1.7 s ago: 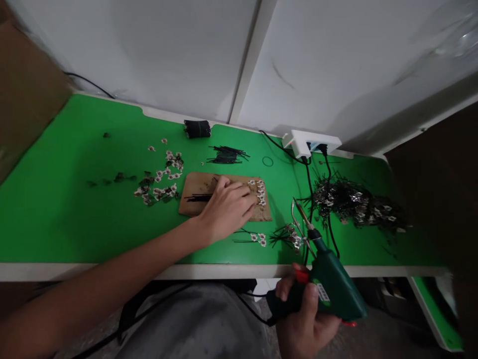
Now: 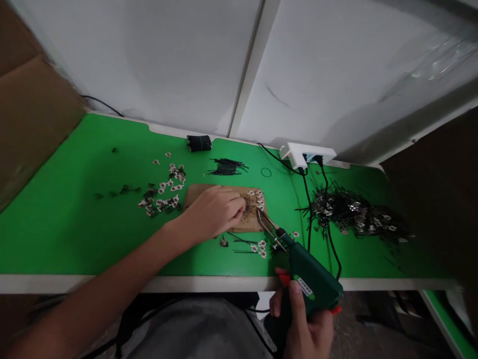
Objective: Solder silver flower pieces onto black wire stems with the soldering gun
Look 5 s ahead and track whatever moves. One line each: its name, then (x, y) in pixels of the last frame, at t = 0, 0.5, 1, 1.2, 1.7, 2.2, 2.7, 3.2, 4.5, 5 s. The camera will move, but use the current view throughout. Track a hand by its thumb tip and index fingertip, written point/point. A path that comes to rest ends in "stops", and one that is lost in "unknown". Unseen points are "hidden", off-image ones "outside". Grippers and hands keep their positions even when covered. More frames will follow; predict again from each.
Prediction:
green soldering gun: (309, 277) (308, 272) (312, 271) (312, 270) (310, 268) (310, 271) (309, 275) (333, 293) (337, 272) (340, 277)
left hand: (238, 208)/(236, 214) (246, 204)/(260, 197) (246, 205)/(257, 193) (247, 205)/(258, 193) (248, 205)/(259, 193) (248, 207)/(259, 195) (249, 206)/(259, 195) (248, 205)/(259, 195) (242, 202)/(249, 199) unknown
right hand: (290, 276)/(283, 275) (289, 271)/(280, 272) (293, 273)/(288, 271) (292, 271)/(289, 278) (295, 271)/(289, 281) (293, 270)/(285, 279) (288, 273)/(280, 276) (311, 287)/(307, 279) (318, 270)/(312, 265) (317, 275)/(317, 270)

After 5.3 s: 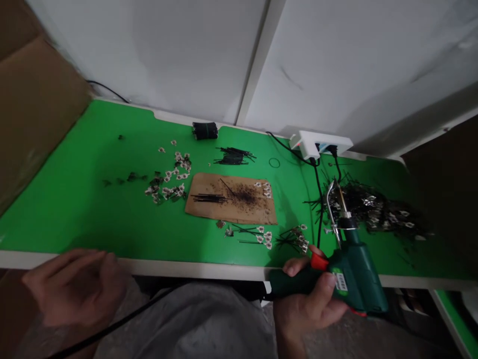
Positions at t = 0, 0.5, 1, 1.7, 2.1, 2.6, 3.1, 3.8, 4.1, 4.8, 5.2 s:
green soldering gun: (353, 273) (345, 266) (321, 267) (323, 255) (324, 255) (324, 252) (323, 249) (323, 250) (324, 260) (337, 272) (338, 273)
left hand: (108, 268)/(106, 261) (228, 194)/(224, 197) (227, 184)/(225, 189) (256, 192)/(255, 195) (254, 192)/(255, 196) (252, 193)/(253, 196) (254, 194)/(255, 196) (253, 195)/(255, 199) (253, 194)/(254, 199) (259, 195)/(259, 201) (252, 217)/(256, 223)
right hand: (328, 269)/(330, 265) (325, 262)/(318, 255) (300, 261)/(298, 261) (300, 253)/(299, 262) (300, 253)/(296, 258) (302, 253)/(303, 260) (305, 252)/(305, 259) (304, 251)/(299, 254) (303, 255)/(304, 257) (320, 271)/(315, 267) (319, 271)/(311, 267)

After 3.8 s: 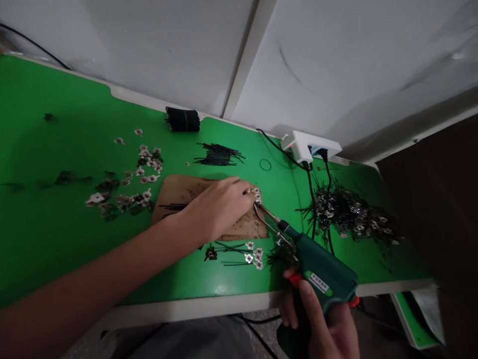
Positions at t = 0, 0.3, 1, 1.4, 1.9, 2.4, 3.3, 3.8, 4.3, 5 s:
green soldering gun: (322, 273) (324, 287) (340, 303) (342, 304) (324, 279) (306, 264) (307, 259) (303, 255) stops
silver flower piece: (258, 199) (258, 199) (265, 208) hidden hidden hidden hidden hidden hidden hidden
left hand: (241, 203)/(243, 207) (240, 201)/(241, 207) (249, 204)/(248, 211) (240, 234)/(245, 241) (177, 204)/(179, 212) (202, 191)/(202, 196) (229, 188)/(242, 174) (231, 190)/(242, 176) (232, 190)/(240, 181) (233, 189)/(241, 181)
right hand: (302, 276)/(293, 275) (300, 282)/(299, 279) (320, 300)/(314, 295) (319, 302)/(309, 294) (298, 280)/(292, 270) (286, 269)/(282, 272) (288, 264)/(282, 266) (293, 258)/(278, 258) (293, 263)/(282, 265) (290, 261)/(284, 264)

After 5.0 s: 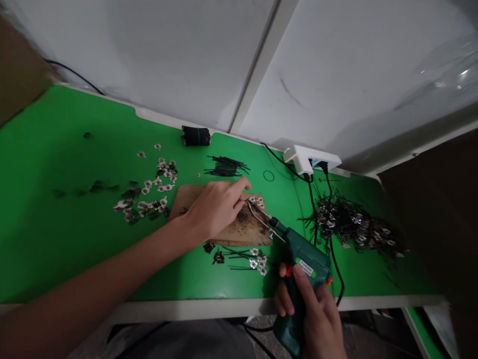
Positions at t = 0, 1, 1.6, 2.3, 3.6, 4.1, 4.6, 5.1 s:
green soldering gun: (305, 262) (305, 261) (318, 274) (308, 267) (320, 272) (334, 284) (320, 277) (318, 273)
left hand: (239, 198)/(247, 191) (240, 199)/(249, 193) (239, 198)/(248, 193) (239, 198)/(246, 193) (238, 197)/(245, 194) (237, 198)/(247, 191) (248, 241)/(247, 242) unknown
right hand: (292, 266)/(286, 270) (293, 264)/(281, 266) (304, 276)/(295, 275) (287, 269)/(284, 274) (302, 278)/(293, 276) (315, 286)/(307, 285) (298, 280)/(293, 275) (297, 277)/(294, 274)

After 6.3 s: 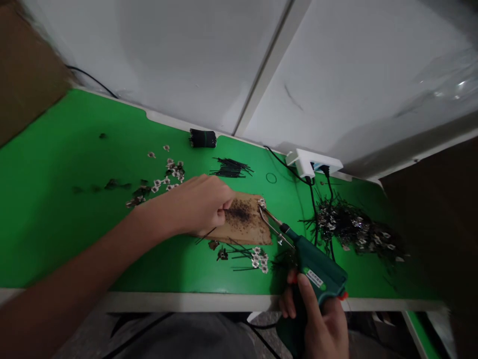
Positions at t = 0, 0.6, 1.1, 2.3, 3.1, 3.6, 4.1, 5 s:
green soldering gun: (317, 270) (318, 270) (317, 270) (316, 270) (322, 280) (332, 288) (320, 281) (314, 268)
left hand: (213, 209)/(214, 215) (244, 202)/(246, 207) (249, 203)/(248, 204) (252, 204)/(251, 209) (252, 204)/(253, 208) (254, 229)/(249, 237) unknown
right hand: (299, 273)/(294, 280) (298, 275)/(294, 278) (296, 274)/(293, 280) (296, 274)/(293, 278) (299, 279)/(296, 281) (310, 286)/(300, 283) (297, 283)/(290, 279) (294, 271)/(289, 270)

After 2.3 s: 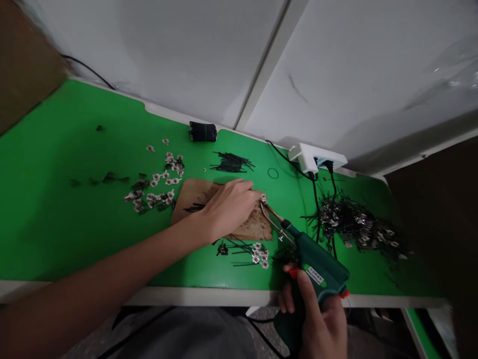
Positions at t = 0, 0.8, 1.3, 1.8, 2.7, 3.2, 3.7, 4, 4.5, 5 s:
green soldering gun: (318, 266) (324, 277) (334, 285) (321, 278) (316, 264) (317, 263) (315, 261) (314, 259) stops
left hand: (253, 199)/(252, 205) (253, 199)/(254, 203) (255, 225)/(250, 232) unknown
right hand: (297, 270)/(294, 273) (301, 275)/(296, 277) (311, 282)/(301, 279) (298, 279)/(290, 275) (296, 267)/(289, 265) (297, 265)/(291, 269) (296, 264)/(289, 262) (295, 262)/(292, 269) (295, 260)/(290, 267) (295, 259)/(288, 266)

